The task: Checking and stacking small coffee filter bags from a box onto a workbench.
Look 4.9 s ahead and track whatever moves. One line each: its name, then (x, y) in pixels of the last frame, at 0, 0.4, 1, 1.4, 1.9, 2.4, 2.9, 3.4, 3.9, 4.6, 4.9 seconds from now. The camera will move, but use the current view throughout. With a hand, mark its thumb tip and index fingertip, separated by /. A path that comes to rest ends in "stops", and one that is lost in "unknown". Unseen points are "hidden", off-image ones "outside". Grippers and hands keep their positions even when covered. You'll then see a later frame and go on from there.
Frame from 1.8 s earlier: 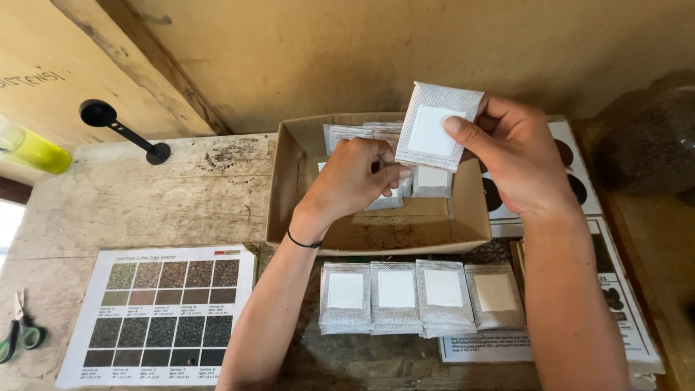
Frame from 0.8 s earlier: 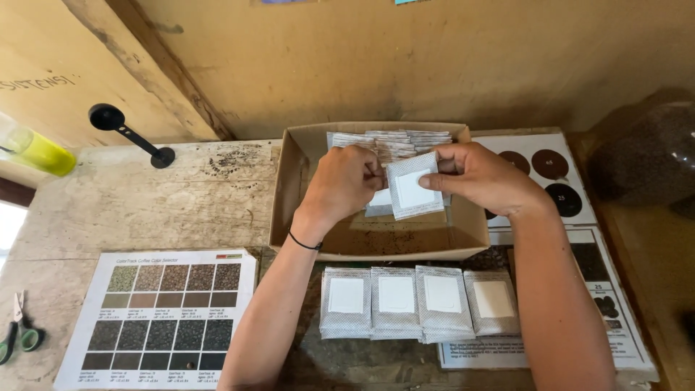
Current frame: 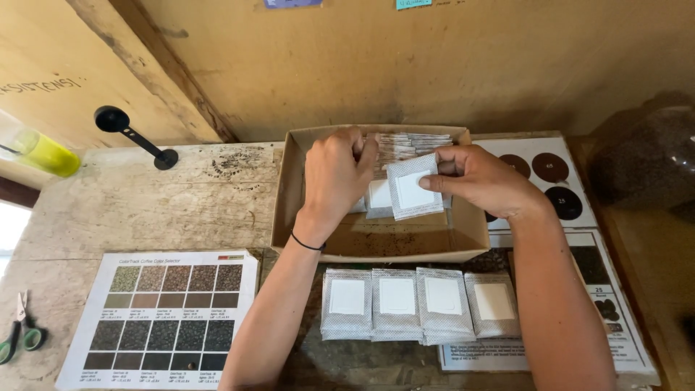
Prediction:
white coffee filter bag: (415, 187) (415, 180) (410, 186) (412, 191) (409, 192) (414, 188) (418, 174) (418, 172) (419, 187) (416, 177) (417, 176)
left hand: (369, 142)/(357, 167) (378, 143)/(373, 163) (392, 165)/(397, 173) (402, 164)/(408, 172) (405, 159)/(407, 167) (402, 152)/(398, 176) (410, 187)/(411, 180) (410, 185)/(415, 171) (409, 200)/(416, 185) (410, 193)/(417, 176) (409, 192)/(416, 176)
right hand: (429, 180)/(425, 171) (419, 176)/(413, 168) (422, 163)/(422, 163) (417, 167)/(417, 169) (408, 172)/(410, 171) (408, 181)/(418, 181) (414, 177)/(424, 170) (418, 168)/(424, 165) (420, 157)/(420, 146) (420, 170)/(421, 131) (418, 174)/(416, 141)

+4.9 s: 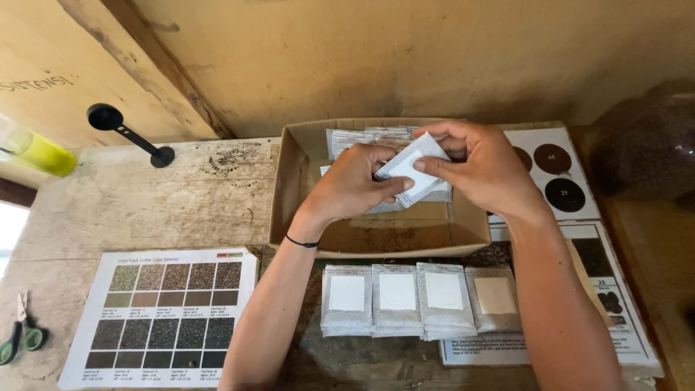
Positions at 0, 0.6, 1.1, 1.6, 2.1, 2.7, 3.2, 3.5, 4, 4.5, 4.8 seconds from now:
white coffee filter bag: (415, 169) (413, 166) (414, 173) (411, 183) (417, 178) (484, 240) (502, 291) (500, 292) stops
left hand: (407, 186)/(414, 169) (408, 174)/(414, 171) (397, 178)/(401, 183) (401, 185)/(402, 189) (401, 188)/(407, 185) (470, 248)/(473, 245) (490, 308)/(493, 308) (499, 330)/(501, 323) (501, 329)/(498, 326) (499, 333)/(493, 326) (499, 343)/(492, 335)
right hand: (417, 168)/(413, 133) (423, 168)/(426, 135) (425, 179)/(426, 153) (416, 186)/(419, 168) (411, 180)/(420, 180) (494, 251)/(499, 246) (531, 311)/(523, 310) (529, 319)/(520, 316) (532, 331)/(523, 324) (535, 330)/(522, 331) (538, 318)/(519, 315)

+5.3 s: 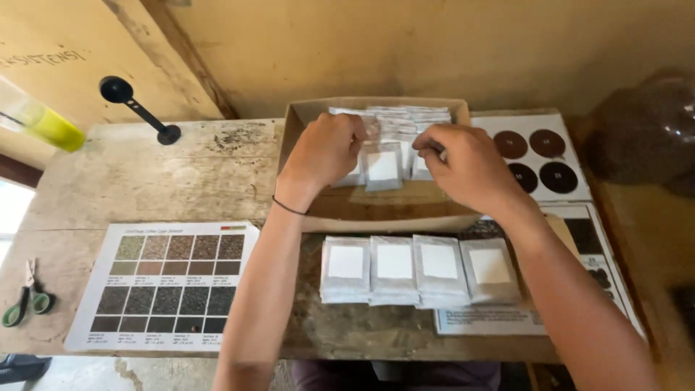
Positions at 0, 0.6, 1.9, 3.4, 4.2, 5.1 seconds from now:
white coffee filter bag: (382, 166) (380, 164) (411, 159) (414, 149) (410, 157) (405, 157)
left hand: (354, 145)/(361, 141) (349, 160)/(351, 159) (390, 144)/(396, 148) (413, 152)/(405, 157) (411, 141)/(404, 150) (404, 119)/(402, 144)
right hand: (427, 154)/(420, 149) (393, 183)/(390, 143) (424, 137)/(418, 116) (427, 147)/(419, 113) (418, 136)/(418, 124) (424, 136)/(421, 122)

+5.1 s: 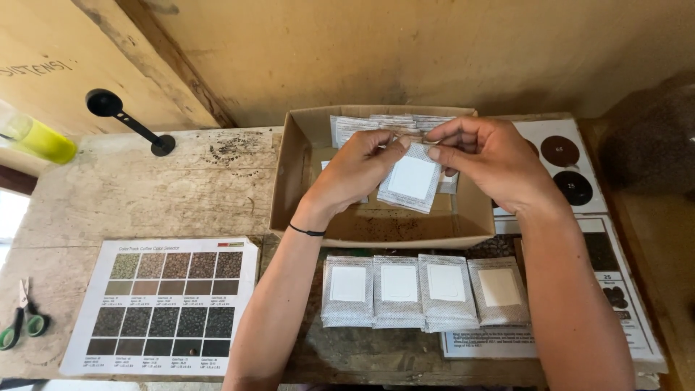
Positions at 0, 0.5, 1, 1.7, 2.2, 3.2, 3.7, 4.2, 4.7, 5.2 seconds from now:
white coffee filter bag: (412, 177) (411, 169) (414, 174) (413, 173) (417, 164) (437, 152) (426, 162) (434, 164) stops
left hand: (410, 138)/(408, 163) (401, 134)/(406, 158) (402, 138)/(411, 155) (409, 145)/(409, 162) (415, 158)/(418, 156) (415, 177)/(396, 114) (410, 180)/(411, 171) (422, 177)/(417, 163) (427, 182)/(419, 165) (435, 184)/(421, 166)
right hand: (432, 155)/(428, 139) (443, 139)/(442, 133) (432, 142)/(432, 153) (428, 140)/(428, 157) (423, 143)/(437, 171) (443, 136)/(445, 114) (439, 129)/(435, 147) (442, 146)/(448, 152) (446, 137)/(442, 145) (442, 144)/(433, 146)

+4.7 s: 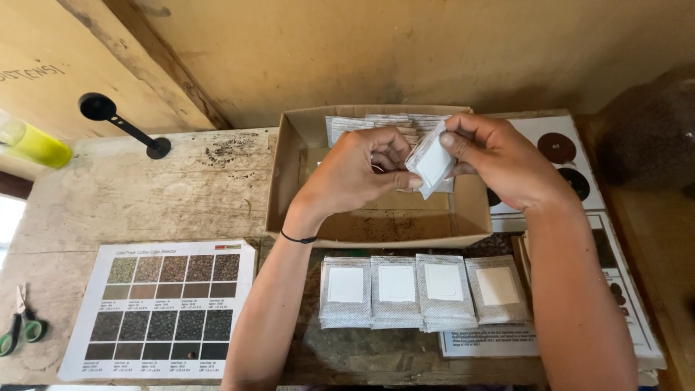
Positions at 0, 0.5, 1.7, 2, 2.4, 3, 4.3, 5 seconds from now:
white coffee filter bag: (432, 161) (430, 162) (429, 159) (427, 156) (424, 163) (426, 168) (413, 174) (427, 161)
left hand: (422, 182)/(413, 165) (429, 185)/(415, 166) (417, 174)/(407, 159) (412, 173)/(410, 153) (408, 155)/(408, 157) (407, 152)/(414, 157) (407, 149)/(411, 155) (419, 160)/(405, 131)
right hand: (441, 136)/(436, 145) (436, 144)/(428, 146) (434, 152)/(429, 149) (432, 151)/(432, 149) (421, 156)/(435, 163) (427, 152)/(442, 169) (422, 155)/(421, 163) (435, 143)/(432, 153)

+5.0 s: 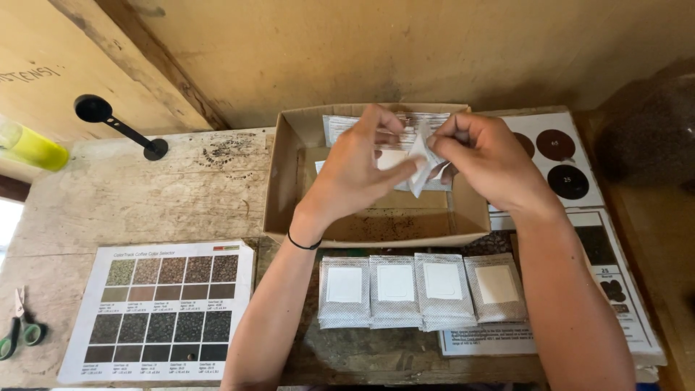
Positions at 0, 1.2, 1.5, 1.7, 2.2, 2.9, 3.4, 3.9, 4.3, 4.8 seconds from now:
white coffee filter bag: (425, 160) (418, 177) (415, 174) (415, 176) (416, 186) (416, 190) (416, 185) (416, 181) (394, 170) (389, 167)
left hand: (417, 159)/(402, 130) (416, 155)/(426, 151) (408, 143)/(416, 156) (410, 146)/(418, 159) (408, 158)/(414, 177) (415, 164)/(420, 183) (412, 159)/(416, 181) (409, 155)/(410, 173) (394, 144)/(369, 167) (384, 141)/(366, 160)
right hand: (433, 142)/(430, 152) (430, 146)/(428, 153) (433, 146)/(430, 159) (433, 146)/(427, 144) (430, 162)/(424, 165) (427, 157)/(424, 163) (429, 148)/(426, 159) (442, 130)/(435, 142) (464, 126)/(455, 134) (452, 128)/(444, 133)

